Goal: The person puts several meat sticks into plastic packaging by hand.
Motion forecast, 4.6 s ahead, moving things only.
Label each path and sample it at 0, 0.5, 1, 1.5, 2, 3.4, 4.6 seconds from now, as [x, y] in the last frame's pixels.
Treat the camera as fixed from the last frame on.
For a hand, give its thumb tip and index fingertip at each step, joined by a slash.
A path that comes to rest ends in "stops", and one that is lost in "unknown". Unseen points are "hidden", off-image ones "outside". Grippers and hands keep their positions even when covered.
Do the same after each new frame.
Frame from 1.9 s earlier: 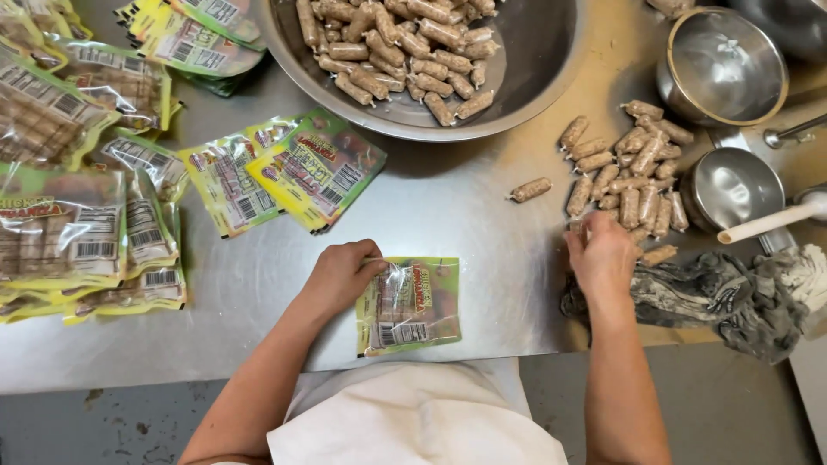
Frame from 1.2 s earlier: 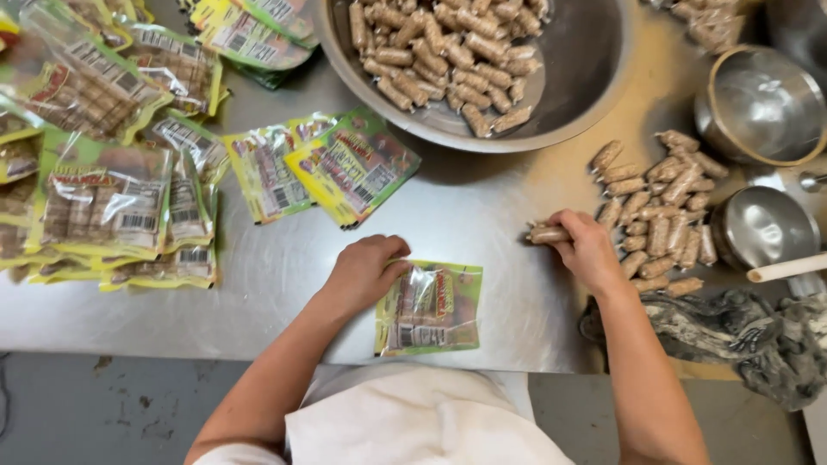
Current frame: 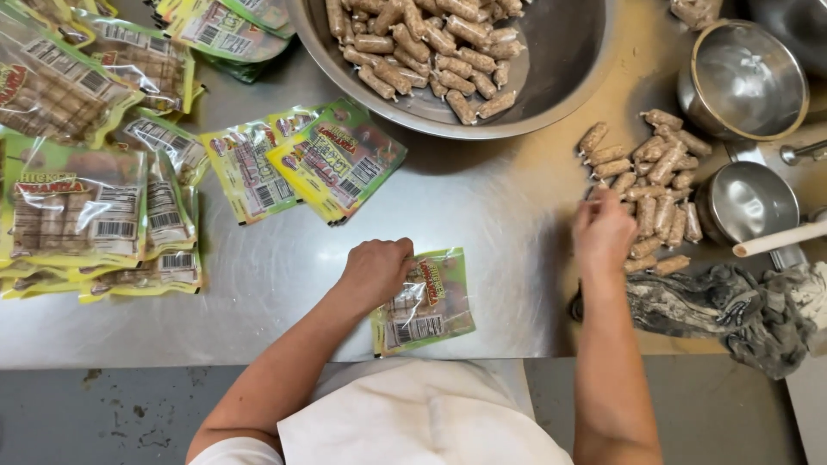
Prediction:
green and yellow plastic pouch: [423, 302] [417, 300] [410, 303] [225, 197] [33, 218] [23, 187] [23, 187]
green and yellow plastic pouch: [337, 159] [337, 159] [337, 159] [337, 159] [337, 159] [338, 156] [413, 267]
wrapped meat stick: [597, 198] [446, 272] [410, 274] hidden hidden hidden hidden
pair of wrapped meat sticks: hidden hidden hidden hidden hidden [510, 262] [494, 304]
left hand: [409, 267]/[405, 263] [387, 263]/[385, 263] [392, 260]/[386, 261] [134, 195]/[156, 199] [114, 157]/[33, 129] [348, 193]/[348, 188] [448, 311]/[437, 295]
right hand: [583, 202]/[590, 201] [453, 277]/[455, 262] [415, 284]/[416, 240] [512, 232]/[512, 214] [513, 249]/[510, 243] [519, 266]/[517, 245] [507, 313]/[515, 295]

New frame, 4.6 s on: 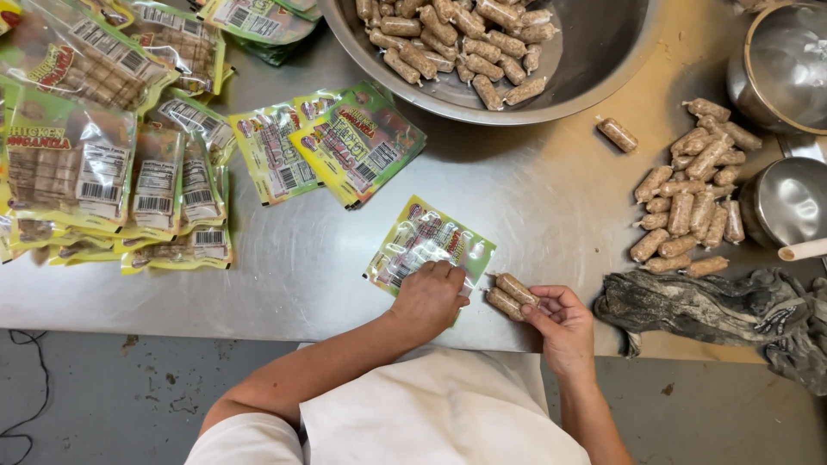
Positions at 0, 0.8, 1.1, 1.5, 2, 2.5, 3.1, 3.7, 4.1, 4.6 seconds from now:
green and yellow plastic pouch: [430, 256] [431, 255] [431, 255] [450, 268] [456, 292] [448, 280] [451, 277] [445, 281] stops
pair of wrapped meat sticks: [512, 297] [509, 297] [505, 296] [490, 295] [454, 295] hidden hidden hidden hidden hidden
pair of wrapped meat sticks: hidden hidden hidden hidden hidden [670, 210] [585, 224] [481, 278] [441, 277] hidden
left hand: [463, 302]/[453, 285] [463, 297]/[452, 284] [459, 288]/[452, 281] [487, 305]/[476, 300] [459, 244]/[453, 244] [426, 235]/[423, 235] [428, 236]/[426, 231] [434, 235]/[429, 237] [436, 241]/[431, 239] [434, 246]/[428, 243]
right hand: [524, 307]/[534, 290] [521, 307]/[532, 289] [516, 309]/[528, 290] [479, 296]/[486, 282] [456, 313]/[455, 301] [649, 216]/[682, 195] [586, 231]/[572, 216] [484, 284]/[485, 259] [484, 288]/[509, 239] [547, 231]/[538, 202]

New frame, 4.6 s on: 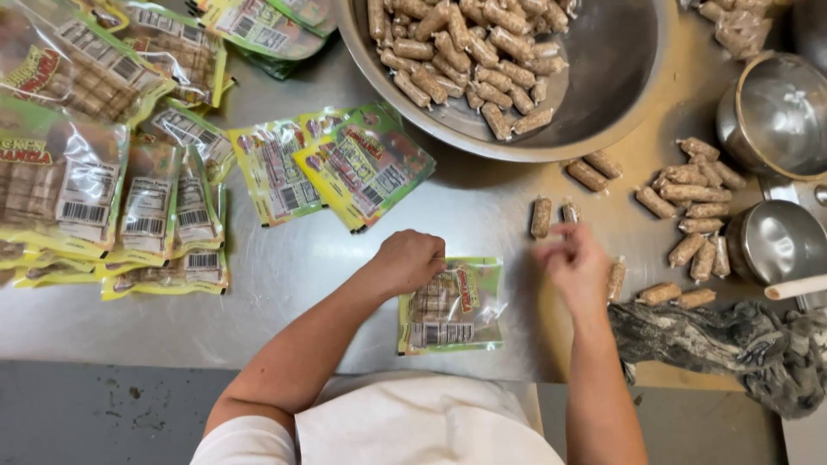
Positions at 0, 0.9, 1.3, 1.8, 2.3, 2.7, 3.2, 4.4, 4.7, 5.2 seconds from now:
green and yellow plastic pouch: [451, 305] [439, 305] [445, 303] [441, 307] [317, 288] stops
green and yellow plastic pouch: [364, 165] [364, 165] [364, 165] [364, 165] [371, 156] [364, 158] [375, 162] [462, 250] [470, 287] [461, 313]
wrapped meat stick: [540, 217] [461, 281] [446, 280] hidden hidden hidden hidden hidden hidden hidden
wrapped meat stick: [569, 214] [569, 214] [569, 214] [569, 214] [569, 214] [601, 243] [624, 281] [501, 280] hidden hidden
wrapped meat stick: [592, 286] [592, 286] [592, 286] [592, 286] [592, 286] [592, 286] [592, 286] [491, 291] hidden hidden
left hand: [443, 269]/[435, 265] [438, 258]/[431, 257] [437, 256]/[430, 256] [427, 265]/[424, 259] [402, 203]/[388, 182] [395, 200]/[383, 185] [415, 202]/[404, 197] [497, 286]/[490, 283] [519, 317]/[515, 312] [454, 262]/[449, 258]
right hand: [558, 259]/[549, 229] [467, 278]/[474, 267] [503, 259]/[485, 240] [471, 318]/[462, 252] [526, 228]/[518, 214] [591, 253]/[594, 226] [610, 287]/[630, 260] [510, 293]/[515, 270] [480, 322]/[479, 302] [485, 348]/[482, 345]

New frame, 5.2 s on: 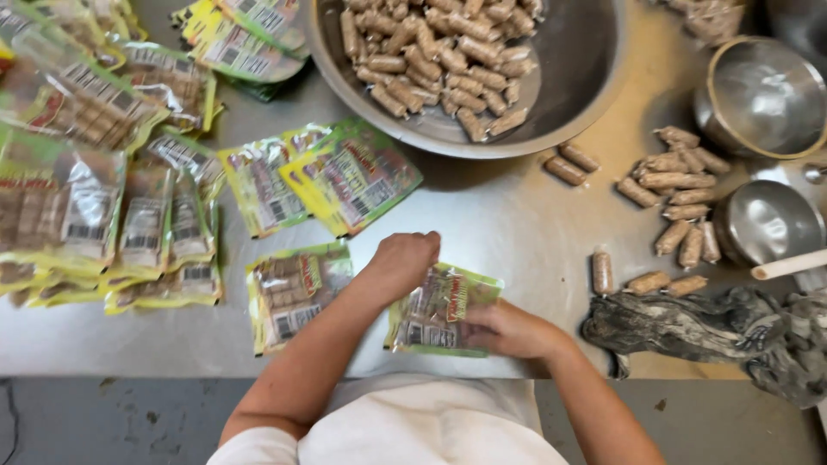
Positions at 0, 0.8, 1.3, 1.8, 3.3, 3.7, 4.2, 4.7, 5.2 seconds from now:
green and yellow plastic pouch: [443, 310] [441, 305] [441, 306] [439, 306] [427, 306] [303, 293] stops
green and yellow plastic pouch: [353, 177] [353, 177] [353, 177] [353, 177] [353, 177] [353, 177] [350, 165] [450, 256] [443, 263]
pair of wrapped meat sticks: [571, 163] [524, 322] [477, 302] hidden hidden hidden hidden hidden hidden
pair of wrapped meat sticks: hidden hidden hidden hidden hidden hidden hidden [595, 225] [523, 295]
left hand: [433, 261]/[430, 258] [424, 255]/[422, 256] [436, 267]/[436, 262] [425, 271]/[424, 264] [405, 285]/[398, 289] [297, 247]/[290, 231] [390, 203]/[380, 184] [447, 313]/[449, 300] [480, 302]/[471, 289]
right hand: [465, 342]/[462, 340] [533, 345]/[538, 327] [513, 292]/[511, 273] [595, 285]/[614, 274] [552, 284]/[564, 250] [570, 286]/[567, 277] [581, 141]/[574, 127] [594, 235]/[598, 215] [538, 290]/[544, 275]

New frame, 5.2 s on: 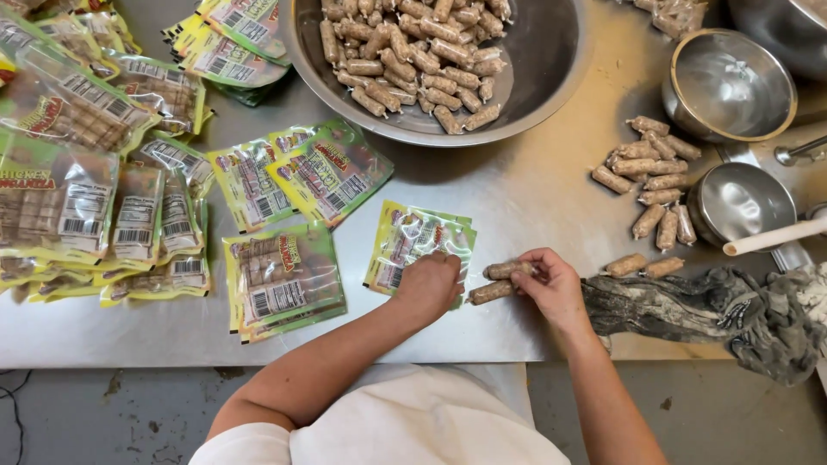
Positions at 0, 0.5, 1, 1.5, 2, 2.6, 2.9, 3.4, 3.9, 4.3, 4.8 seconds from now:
green and yellow plastic pouch: [421, 253] [418, 251] [420, 252] [453, 290] [449, 307] [450, 305] [449, 300] [446, 308] stops
pair of wrapped meat sticks: [500, 282] [478, 299] [473, 282] [455, 293] [441, 308] hidden hidden hidden hidden hidden hidden
pair of wrapped meat sticks: [620, 181] [620, 181] [620, 181] [620, 181] [620, 181] [603, 172] [579, 219] [484, 298] [446, 302] hidden hidden
wrapped meat stick: hidden hidden hidden hidden hidden hidden [610, 189] [610, 189] [610, 189] [607, 190] [516, 308]
left hand: [458, 289]/[449, 277] [444, 277]/[439, 274] [449, 270]/[442, 269] [459, 251]/[476, 237] [452, 256]/[442, 260] [437, 258]/[430, 265] [435, 255]/[428, 259] [433, 257]/[426, 263] [438, 272]/[436, 275] [441, 285]/[437, 275] [432, 284]/[435, 274]
right hand: [514, 277]/[520, 261] [488, 307]/[497, 308] [472, 288]/[480, 267] [459, 304]/[453, 276] [451, 319]/[427, 301] [592, 194]/[605, 167] [571, 235]/[586, 221] [488, 301]/[490, 280] [495, 270]/[488, 253] [610, 203]/[618, 191] [529, 323]/[531, 305]

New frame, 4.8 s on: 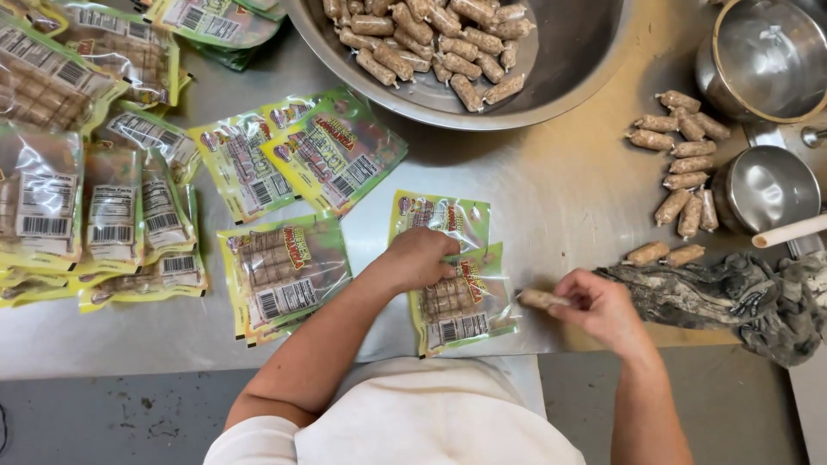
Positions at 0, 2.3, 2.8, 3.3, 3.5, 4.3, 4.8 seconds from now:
green and yellow plastic pouch: hidden [14, 253] outside hidden hidden hidden hidden
green and yellow plastic pouch: [284, 274] [49, 225] outside hidden hidden hidden hidden
green and yellow plastic pouch: [463, 300] outside outside outside outside hidden hidden
bunch of wrapped meat sticks: [680, 149] [680, 149] [680, 149] [680, 149] [680, 149] [680, 149] [651, 142]
left hand: [452, 275]/[453, 262] outside outside [12, 38]/[29, 47] [368, 221]/[365, 219] [467, 288]/[467, 275] [477, 280]/[469, 268]

